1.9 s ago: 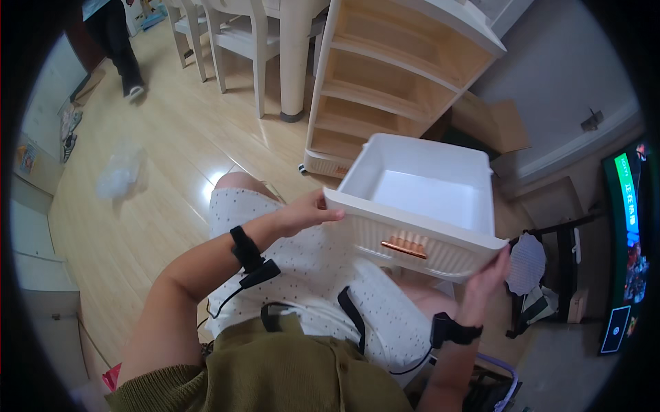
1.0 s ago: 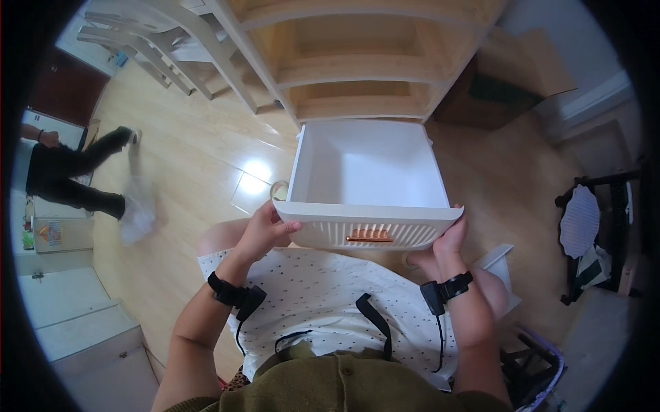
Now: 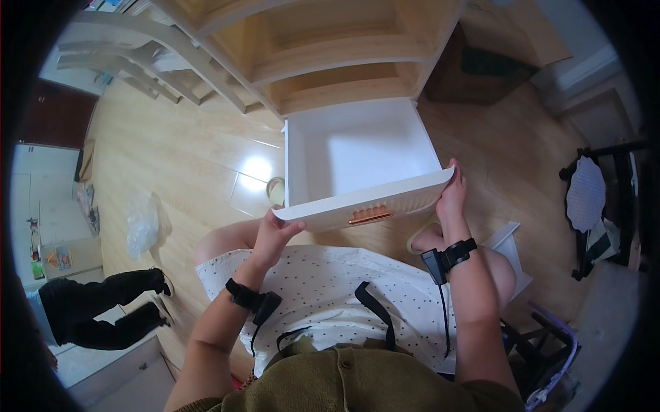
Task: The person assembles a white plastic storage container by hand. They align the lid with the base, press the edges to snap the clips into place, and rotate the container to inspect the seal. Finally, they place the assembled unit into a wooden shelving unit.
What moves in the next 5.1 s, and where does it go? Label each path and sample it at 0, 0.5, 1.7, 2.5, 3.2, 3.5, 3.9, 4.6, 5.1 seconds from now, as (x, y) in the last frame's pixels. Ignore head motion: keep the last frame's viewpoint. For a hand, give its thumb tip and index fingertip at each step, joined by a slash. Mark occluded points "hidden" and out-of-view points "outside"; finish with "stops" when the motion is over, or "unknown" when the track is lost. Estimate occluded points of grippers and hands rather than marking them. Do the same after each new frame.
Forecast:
white plastic drawer with copper handle: (361, 165) (369, 176) (376, 165) (381, 166) (389, 157) (389, 155) (380, 153) (384, 144) (382, 145)
left hand: (302, 223)/(296, 212) (317, 245)/(310, 235) (329, 227)/(322, 214) (316, 206)/(323, 198) (342, 189)/(345, 185) (334, 181)/(340, 175) (323, 175)/(328, 168) (321, 168)/(330, 165) (308, 170)/(315, 160)
right hand: (455, 163)/(448, 159) (465, 156)/(458, 157) (477, 153)/(469, 150) (484, 151)/(473, 147) (502, 137)/(487, 132) (504, 135)/(487, 130) (491, 149)/(476, 142) (488, 155)/(473, 148) (387, 200)/(388, 178)

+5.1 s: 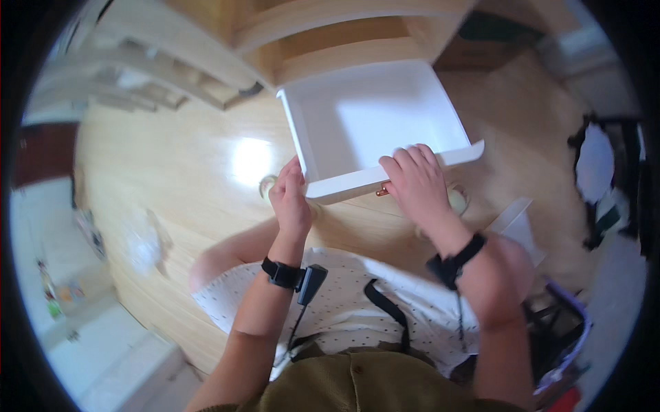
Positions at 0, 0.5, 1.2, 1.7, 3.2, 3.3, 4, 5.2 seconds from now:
white plastic drawer with copper handle: (376, 129) (393, 137) (397, 132) (404, 130) (394, 137) (393, 138) (415, 146) (396, 137)
cream wheeled drawer cabinet frame: (330, 26) outside outside outside outside outside outside outside
left hand: (295, 167)/(302, 155) (244, 64)/(230, 52) (252, 59)/(250, 48) (253, 58)/(250, 52) (349, 190)/(342, 166) (331, 180)/(331, 156) (285, 153)/(273, 141) (287, 149)/(284, 141)
right hand: (389, 191)/(387, 166) (368, 191)/(381, 168) (380, 190)/(395, 163) (404, 181)/(427, 160) (398, 156)/(432, 153) (398, 158)/(433, 154) (448, 141)/(466, 137) (432, 147)/(441, 143)

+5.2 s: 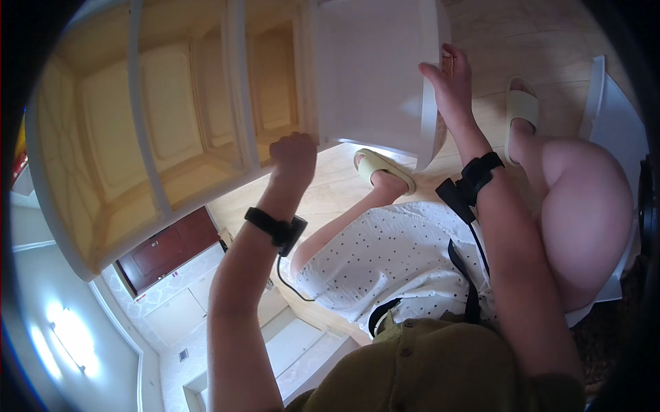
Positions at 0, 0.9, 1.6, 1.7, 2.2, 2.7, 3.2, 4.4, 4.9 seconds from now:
white plastic drawer with copper handle: (382, 80) (379, 69) (378, 81) (375, 78) (369, 80) (370, 92) (362, 80) (358, 83) (356, 89)
cream wheeled drawer cabinet frame: (186, 113) (175, 114) (170, 126) (170, 126) (163, 121) (167, 131) (161, 136) (161, 136) (167, 131)
left hand: (309, 154)/(304, 150) (314, 150)/(305, 146) (352, 31)/(321, 16) (338, 34)/(310, 18) (304, 63)/(291, 34) (318, 54)/(307, 32) (307, 72)/(283, 46) (319, 162)/(282, 116) (319, 143)/(296, 113)
right hand: (418, 62)/(438, 46) (407, 58)/(427, 34) (397, 82)/(427, 53) (393, 82)/(425, 51) (390, 95)/(417, 59) (391, 111)/(417, 73) (383, 91)/(410, 58) (379, 57)/(402, 33) (363, 77)/(392, 51)

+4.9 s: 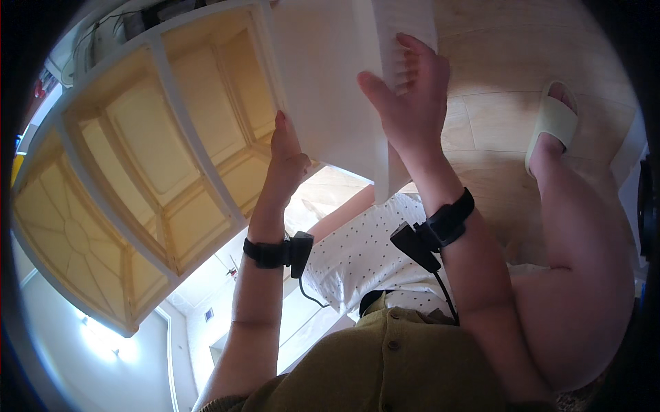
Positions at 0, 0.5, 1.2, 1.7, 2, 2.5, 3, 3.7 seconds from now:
white plastic drawer with copper handle: (356, 93) (330, 61) (326, 73) (326, 73) (326, 73) (330, 49) (366, 50) (376, 47)
cream wheeled drawer cabinet frame: (160, 160) (161, 153) (173, 139) (178, 146) (178, 146) (178, 146) (179, 169) (183, 167)
left hand: (320, 143)/(292, 109) (287, 124)/(292, 113) (327, 142)/(284, 113) (334, 126)/(291, 101) (377, 186)/(353, 151) (251, 183)/(200, 212) (239, 193)/(195, 225) (234, 193)/(192, 223)
right hand: (363, 82)/(399, 45) (325, 105)/(339, 63) (399, 98)/(400, 89) (416, 104)/(416, 100) (406, 83)/(400, 75) (371, 46)/(371, 53) (419, 26)/(421, 39) (454, 34)/(446, 44)

